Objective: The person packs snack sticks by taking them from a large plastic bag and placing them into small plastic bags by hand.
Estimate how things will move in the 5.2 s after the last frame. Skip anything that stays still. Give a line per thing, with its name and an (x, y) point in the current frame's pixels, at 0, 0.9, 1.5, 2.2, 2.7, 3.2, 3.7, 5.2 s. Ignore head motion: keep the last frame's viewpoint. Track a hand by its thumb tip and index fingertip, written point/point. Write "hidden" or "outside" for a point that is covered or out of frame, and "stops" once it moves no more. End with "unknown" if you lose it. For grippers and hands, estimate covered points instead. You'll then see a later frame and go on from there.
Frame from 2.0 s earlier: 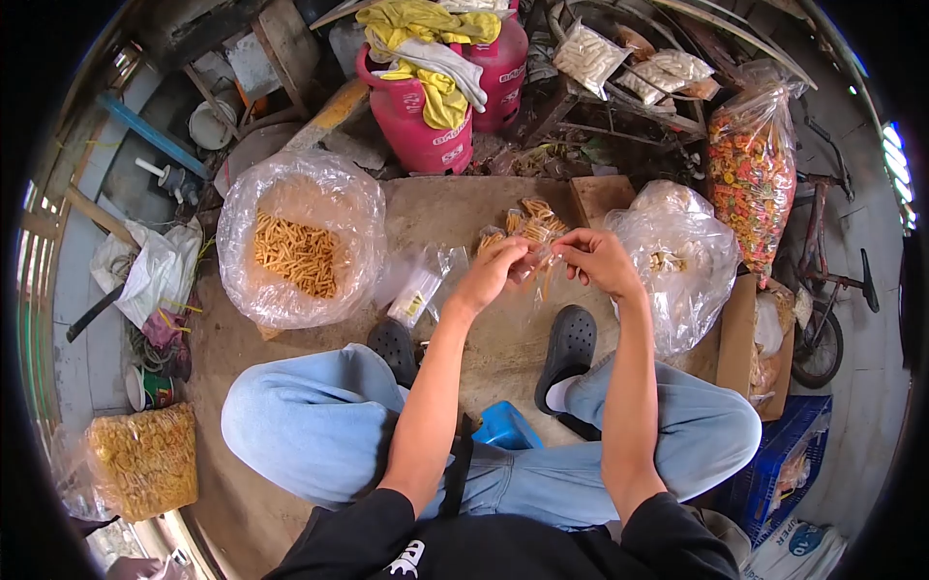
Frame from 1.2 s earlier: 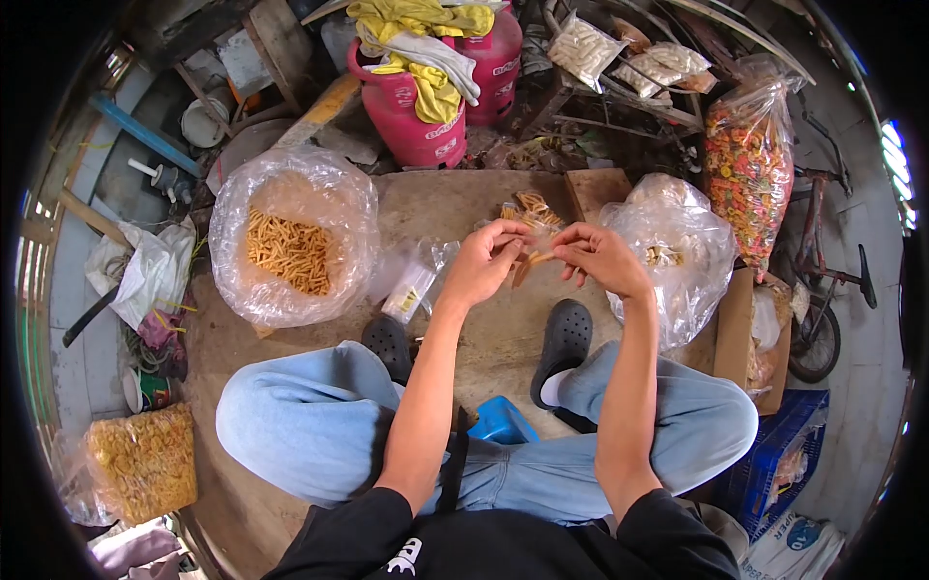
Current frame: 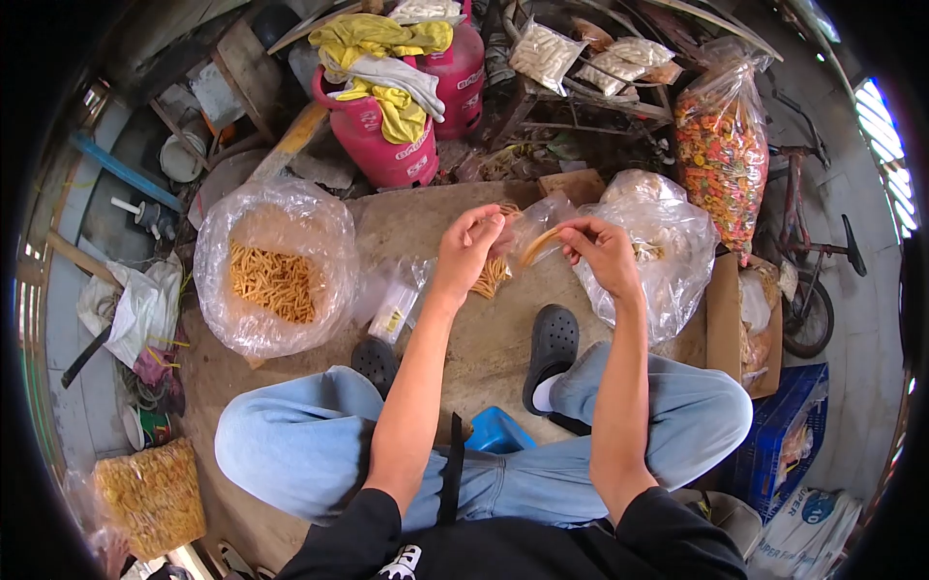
small clear plastic bag with snack sticks: (539, 235) (548, 234) (541, 245) (534, 243) (519, 245) (508, 246) (504, 248) (475, 247)
left hand: (497, 221)/(499, 211) (514, 228)/(524, 223) (517, 239)/(523, 230) (518, 244)/(521, 232) (509, 251)/(504, 221) (506, 251)/(493, 212) (505, 249)/(500, 220) (446, 232)/(457, 232)
right hand: (563, 234)/(559, 231) (596, 235)/(583, 229) (571, 266)/(566, 252) (562, 246)/(564, 245) (552, 244)/(547, 239) (540, 251)/(536, 248) (531, 246)/(527, 235) (522, 244)/(515, 237)

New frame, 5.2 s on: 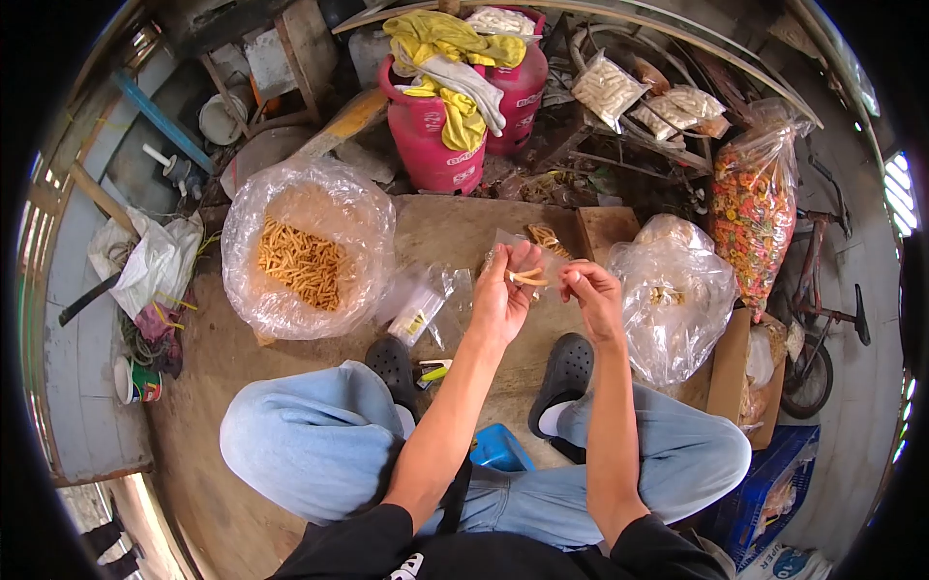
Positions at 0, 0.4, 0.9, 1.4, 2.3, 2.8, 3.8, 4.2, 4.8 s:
small clear plastic bag with snack sticks: (524, 267) (505, 264) (457, 272) (415, 259) (382, 241) (294, 302) (495, 257) (518, 262) (489, 272)
few snack sticks: hidden hidden hidden hidden hidden (326, 260) (552, 252) (564, 265) (543, 269)
left hand: (498, 247)/(508, 250) (474, 245)/(489, 248) (426, 261)/(436, 263) (380, 253)/(392, 251) (351, 237)/(363, 236) (275, 309)/(278, 302) (459, 257)/(474, 257) (486, 261)/(500, 262) (457, 269)/(470, 272)
right hand: (571, 272)/(565, 265) (529, 284)/(525, 267) (519, 233)/(505, 235) (330, 288)/(323, 280) (317, 281)/(315, 275) (321, 255)/(326, 260) (546, 248)/(544, 244) (554, 262)/(560, 260) (547, 273)/(537, 257)

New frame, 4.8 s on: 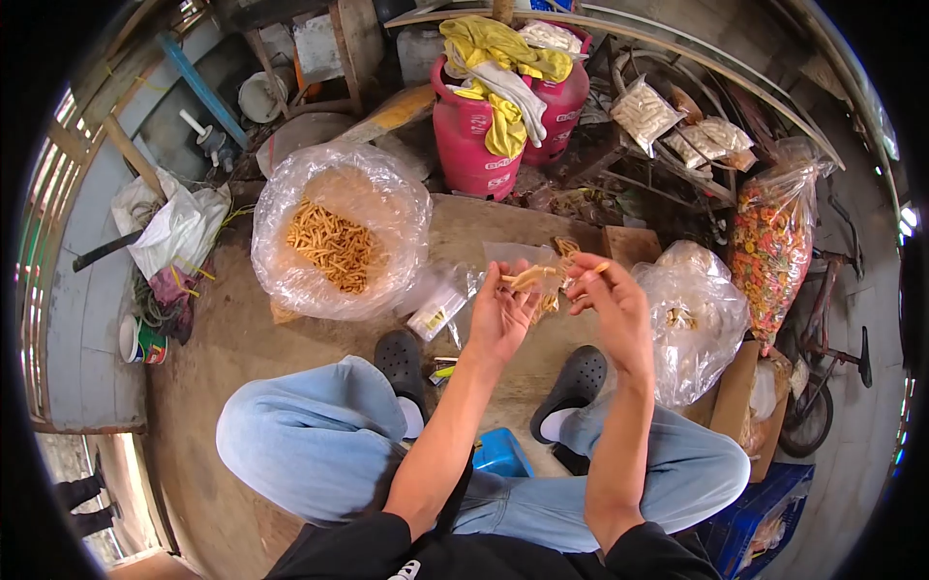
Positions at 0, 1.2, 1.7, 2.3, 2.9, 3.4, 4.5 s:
small clear plastic bag with snack sticks: (523, 271) (511, 272) (509, 276) (512, 275) (499, 282) (497, 279) (457, 285)
left hand: (492, 265)/(504, 269) (485, 261)/(494, 256) (479, 263)/(500, 257) (482, 262)/(499, 258) (473, 267)/(494, 267) (469, 265)/(498, 266) (428, 264)/(455, 261)
right hand: (581, 275)/(572, 260) (536, 287)/(536, 276) (534, 295)/(535, 280) (538, 291)/(543, 273) (514, 305)/(519, 285) (523, 299)/(522, 285) (481, 297)/(474, 282)

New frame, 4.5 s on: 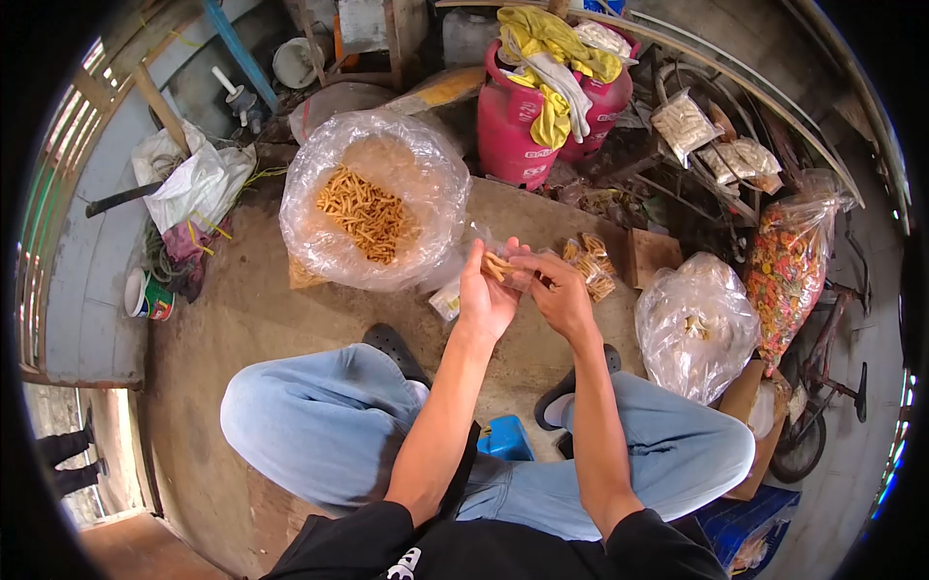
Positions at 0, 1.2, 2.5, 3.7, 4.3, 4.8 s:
small clear plastic bag with snack sticks: (499, 264) (398, 275) (381, 262) (491, 242) stops
few snack sticks: hidden hidden (383, 211) (534, 237) (516, 246) hidden
left hand: (472, 240)/(499, 240) (375, 276)/(385, 258) (362, 266)/(372, 250) (459, 240)/(470, 235) (477, 245)/(493, 244) (472, 247)/(491, 240)
right hand: (522, 279)/(518, 262) (404, 226)/(403, 220) (388, 207)/(385, 200) (553, 243)/(552, 227) (532, 249)/(532, 243) (533, 249)/(538, 231)

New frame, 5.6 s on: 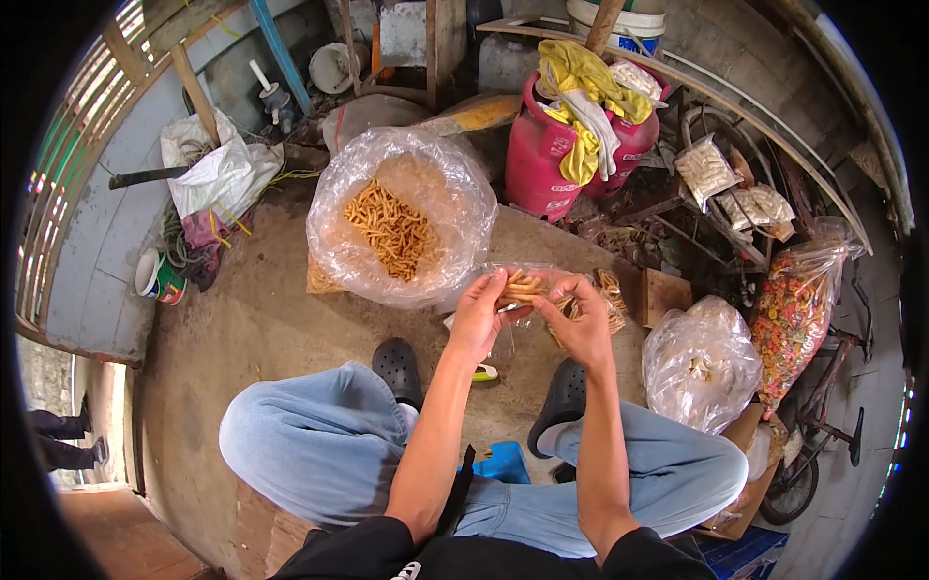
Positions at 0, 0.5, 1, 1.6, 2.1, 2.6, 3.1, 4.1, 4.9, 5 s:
small clear plastic bag with snack sticks: (524, 286) (520, 286) (514, 289) (509, 290) (484, 283) (441, 299) (407, 295) (380, 295) (456, 277) (465, 278)
left hand: (496, 271)/(515, 271) (495, 272)/(514, 275) (488, 270)/(505, 272) (480, 267)/(498, 266) (445, 270)/(476, 265) (405, 285)/(431, 277) (382, 282)/(400, 274) (357, 288)/(376, 280) (415, 266)/(441, 257) (424, 266)/(448, 258)
right hand: (541, 298)/(554, 294) (554, 291)/(564, 290) (553, 291)/(558, 287) (536, 301)/(539, 288) (509, 299)/(512, 293) (467, 256)/(468, 256) (388, 257)/(393, 251) (402, 244)/(403, 244) (508, 297)/(511, 291) (507, 295)/(511, 288)

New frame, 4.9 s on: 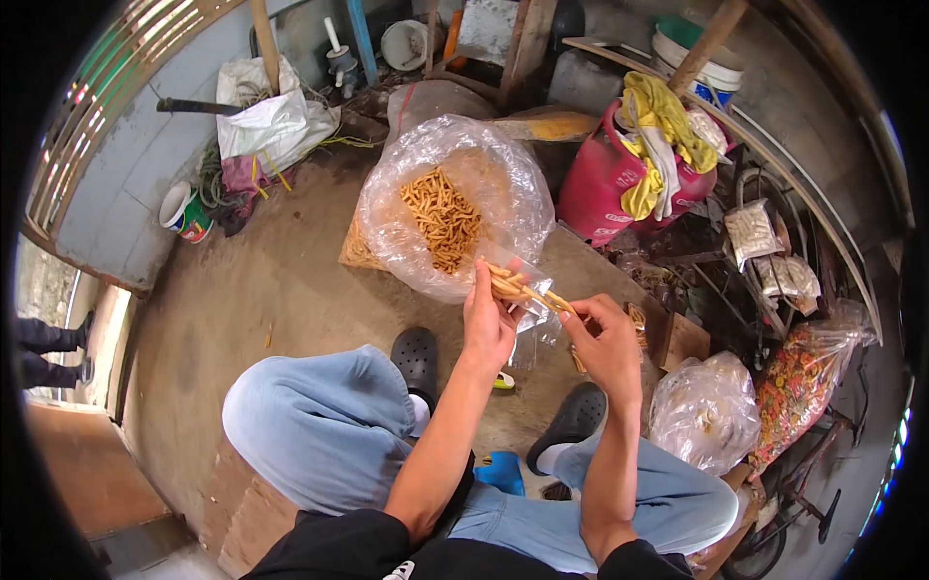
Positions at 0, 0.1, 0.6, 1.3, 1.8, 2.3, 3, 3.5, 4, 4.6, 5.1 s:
small clear plastic bag with snack sticks: (514, 284) (524, 288) (539, 291) (539, 288) (533, 286) (525, 284) (495, 290) (433, 272) (419, 261) (407, 260) (426, 259)
single snack stick: hidden hidden hidden hidden hidden hidden hidden hidden hidden (478, 213) (482, 237)
left hand: (476, 264)/(502, 261) (487, 266)/(510, 264) (511, 273)/(535, 276) (513, 273)/(534, 277) (503, 272)/(524, 272) (499, 271)/(522, 269) (474, 280)/(491, 280) (410, 264)/(426, 258) (389, 258)/(411, 245) (381, 261)/(400, 246) (403, 260)/(418, 245)
right hand: (567, 317)/(569, 311) (567, 315)/(570, 309) (566, 302)/(572, 296) (564, 310)/(567, 293) (569, 301)/(573, 288) (557, 307)/(549, 288) (556, 261)/(550, 257) (466, 244)/(464, 241) (467, 243)/(467, 242) (481, 223)/(480, 222) (484, 227)/(493, 215)

